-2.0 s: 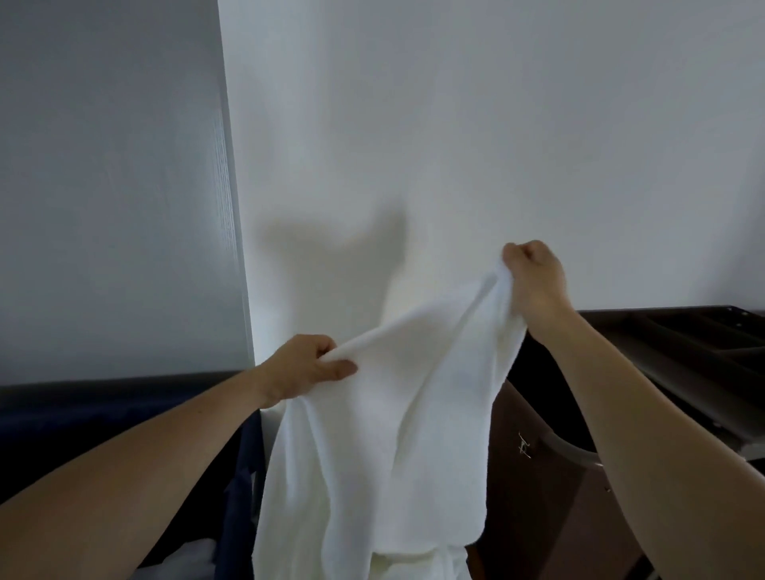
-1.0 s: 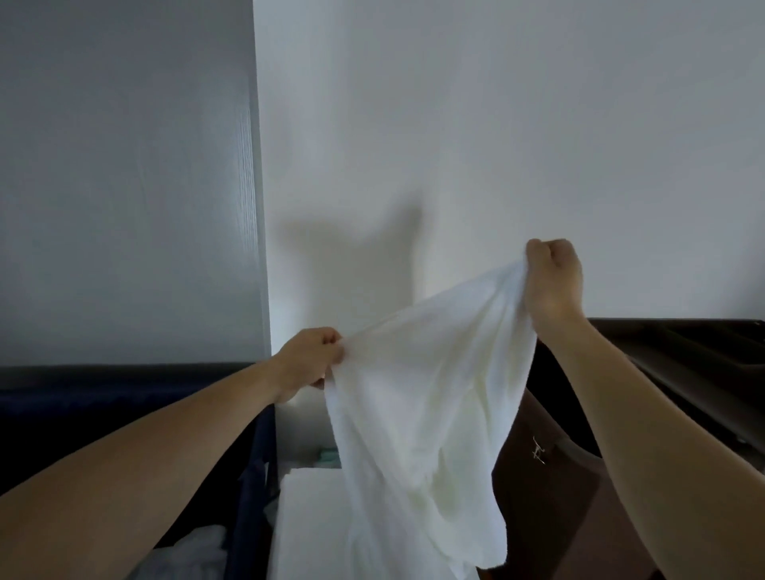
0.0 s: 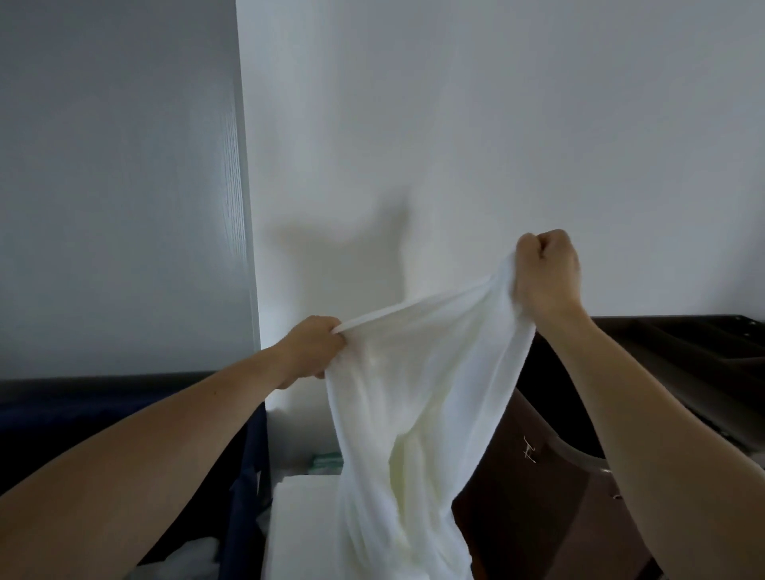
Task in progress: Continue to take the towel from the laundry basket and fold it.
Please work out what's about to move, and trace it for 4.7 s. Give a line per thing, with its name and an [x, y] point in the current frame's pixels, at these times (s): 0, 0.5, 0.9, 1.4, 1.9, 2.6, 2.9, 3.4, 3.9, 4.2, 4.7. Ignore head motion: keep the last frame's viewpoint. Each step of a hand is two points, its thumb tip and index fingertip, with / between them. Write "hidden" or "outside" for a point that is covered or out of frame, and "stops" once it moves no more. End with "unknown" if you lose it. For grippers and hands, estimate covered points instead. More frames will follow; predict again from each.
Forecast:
white towel: [418, 413] [408, 454] [422, 451] [413, 466] [409, 490] [410, 380] [403, 382] [389, 415] [370, 411] [383, 416] [377, 419]
left hand: [332, 342]/[345, 349] [375, 295]/[383, 313] [352, 352]/[356, 352] [359, 331]/[375, 341] [390, 340]/[403, 367] [380, 177]/[380, 190] [369, 203]/[363, 221] [378, 237]/[367, 261] [354, 207]/[354, 228] [314, 218]/[305, 239] [289, 225]/[292, 244]
right hand: [532, 239]/[532, 258] [457, 284]/[455, 298] [468, 286]/[467, 306] [453, 304]/[456, 319] [409, 355]/[385, 347] [448, 202]/[454, 208] [396, 265]/[417, 250] [403, 336]/[432, 362] [406, 404]/[409, 421] [447, 384]/[445, 394] [450, 374]/[457, 390]

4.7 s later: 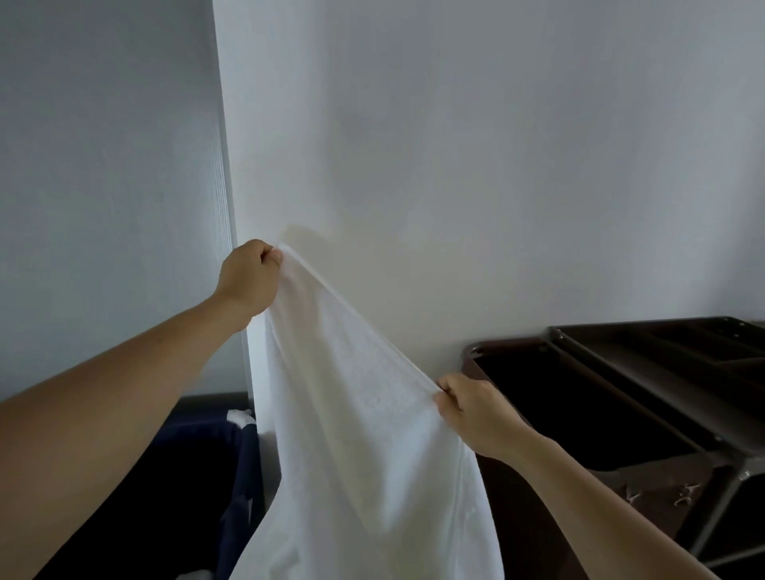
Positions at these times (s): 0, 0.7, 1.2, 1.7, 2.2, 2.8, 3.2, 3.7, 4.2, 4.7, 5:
white towel: [365, 442] [357, 437] [356, 438] [360, 440] [372, 452] [367, 506] [369, 468] [369, 465] [382, 466] [370, 508] [373, 513]
left hand: [271, 248]/[274, 267] [288, 218]/[292, 239] [290, 220]/[290, 240] [280, 230]/[282, 249] [268, 275]/[288, 268] [388, 383]/[377, 392] [354, 307]/[340, 324] [282, 324]/[268, 347] [267, 320]/[282, 321] [390, 353]/[388, 346] [401, 355]/[395, 390]
right hand: [438, 392]/[445, 409] [431, 428]/[413, 392] [423, 435]/[415, 428] [441, 429]/[444, 430] [452, 391]/[449, 391] [380, 379]/[384, 369] [456, 391]/[462, 396] [508, 399]/[508, 404] [544, 353]/[548, 372] [410, 361]/[414, 388] [412, 353]/[407, 394]

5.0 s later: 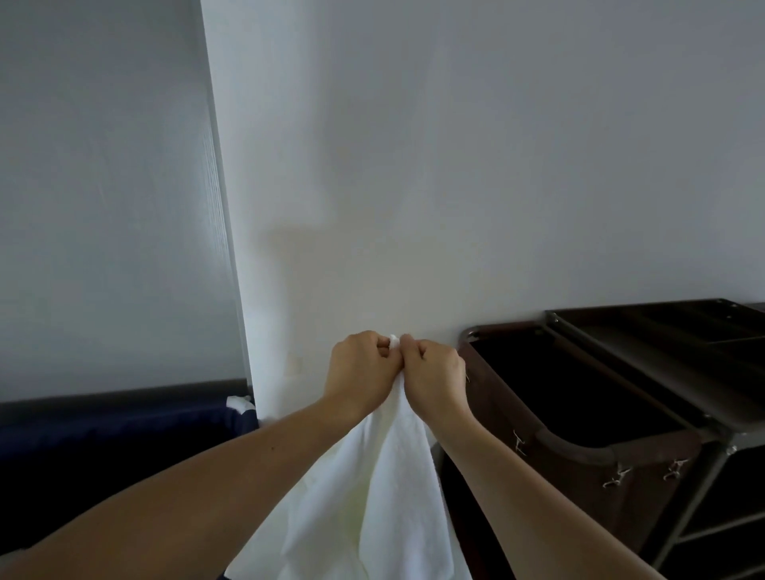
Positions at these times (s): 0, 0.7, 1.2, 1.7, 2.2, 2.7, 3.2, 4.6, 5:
white towel: [371, 490] [349, 442] [327, 419] [326, 420] [325, 390] [370, 270] [367, 277] [356, 299] [364, 322]
left hand: [396, 338]/[391, 372] [322, 287]/[327, 278] [254, 241]/[261, 236] [257, 244]/[263, 237] [224, 246]/[232, 247] [192, 115]/[197, 126] [192, 72]/[193, 79] [216, 143]/[218, 152] [254, 182]/[252, 191]
right hand: [408, 336]/[403, 376] [431, 385]/[430, 351] [424, 403]/[420, 368] [410, 413]/[405, 393] [435, 339]/[445, 348] [472, 113]/[475, 106] [511, 84]/[509, 70] [494, 126]/[494, 142] [471, 175]/[470, 182]

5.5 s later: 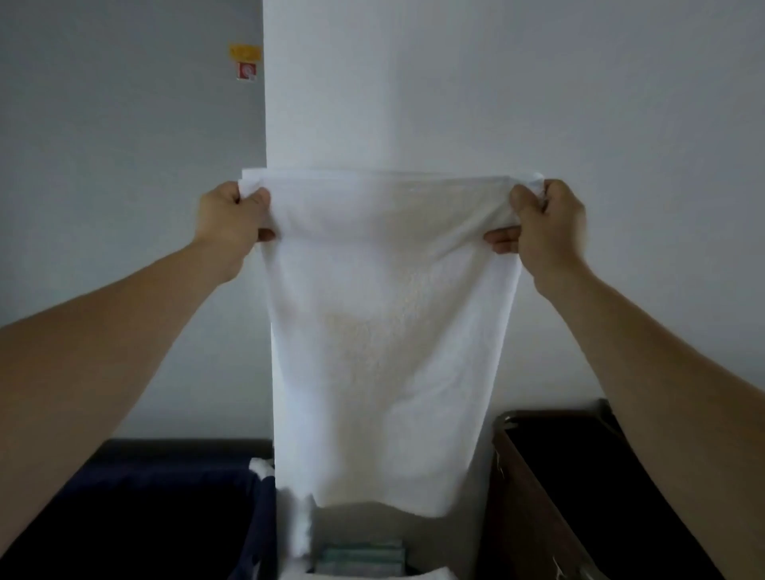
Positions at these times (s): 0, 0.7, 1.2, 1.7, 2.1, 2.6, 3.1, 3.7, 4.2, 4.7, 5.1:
white towel: [385, 335] outside outside outside outside outside outside outside outside [368, 541] outside
left hand: [264, 193]/[268, 197] [106, 556]/[122, 549] outside outside outside outside outside outside outside [269, 533]/[275, 519] outside
right hand: [519, 188]/[519, 200] [587, 534]/[589, 558] outside outside [454, 579]/outside outside outside outside outside [477, 522]/[477, 493] outside

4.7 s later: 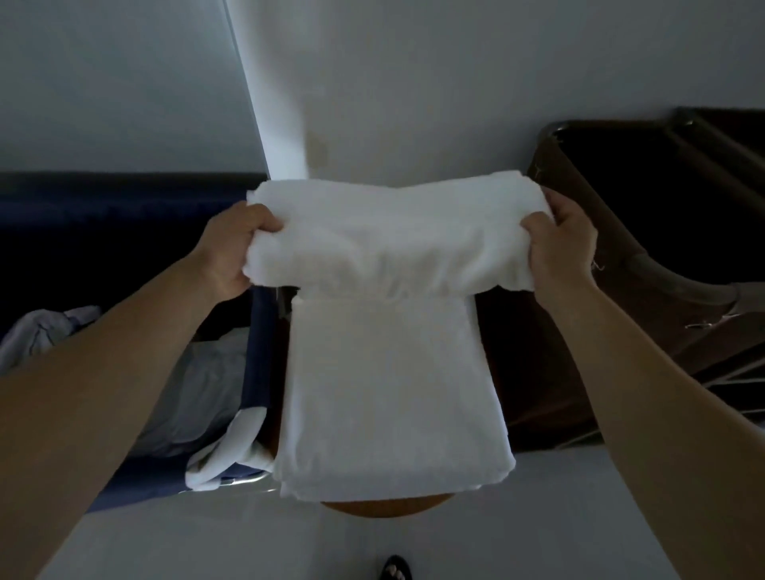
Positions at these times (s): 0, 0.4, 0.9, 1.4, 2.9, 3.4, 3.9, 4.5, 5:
white towel: [394, 239] [389, 365] [389, 373] stops
left hand: [280, 226]/[284, 211] [294, 426]/[297, 426] [302, 412]/[284, 411] [374, 425]/[348, 374] [362, 368]/[337, 329] [358, 436]/[338, 388] [273, 352]/[253, 317] [111, 342]/[110, 327] [184, 376]/[182, 365]
right hand: [526, 215]/[531, 186] [489, 393]/[500, 377] [497, 401]/[503, 405] [426, 414]/[446, 371] [417, 358]/[433, 322] [412, 426]/[429, 382] [324, 358]/[343, 315] [161, 368]/[185, 334] [220, 390]/[243, 355]

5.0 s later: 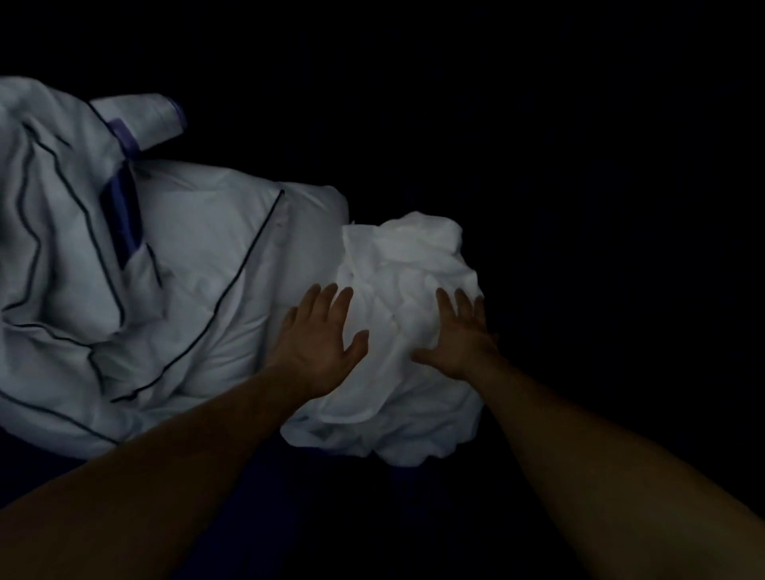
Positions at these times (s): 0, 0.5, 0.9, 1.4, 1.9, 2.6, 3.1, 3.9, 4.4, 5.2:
white towel: [392, 323] [394, 315] [483, 337] hidden hidden hidden hidden hidden hidden hidden
left hand: [364, 333]/[342, 287] [378, 357]/[353, 285] [472, 428]/[458, 245] unknown
right hand: [406, 352]/[444, 287] [401, 336]/[404, 330] [581, 332]/[525, 254] unknown

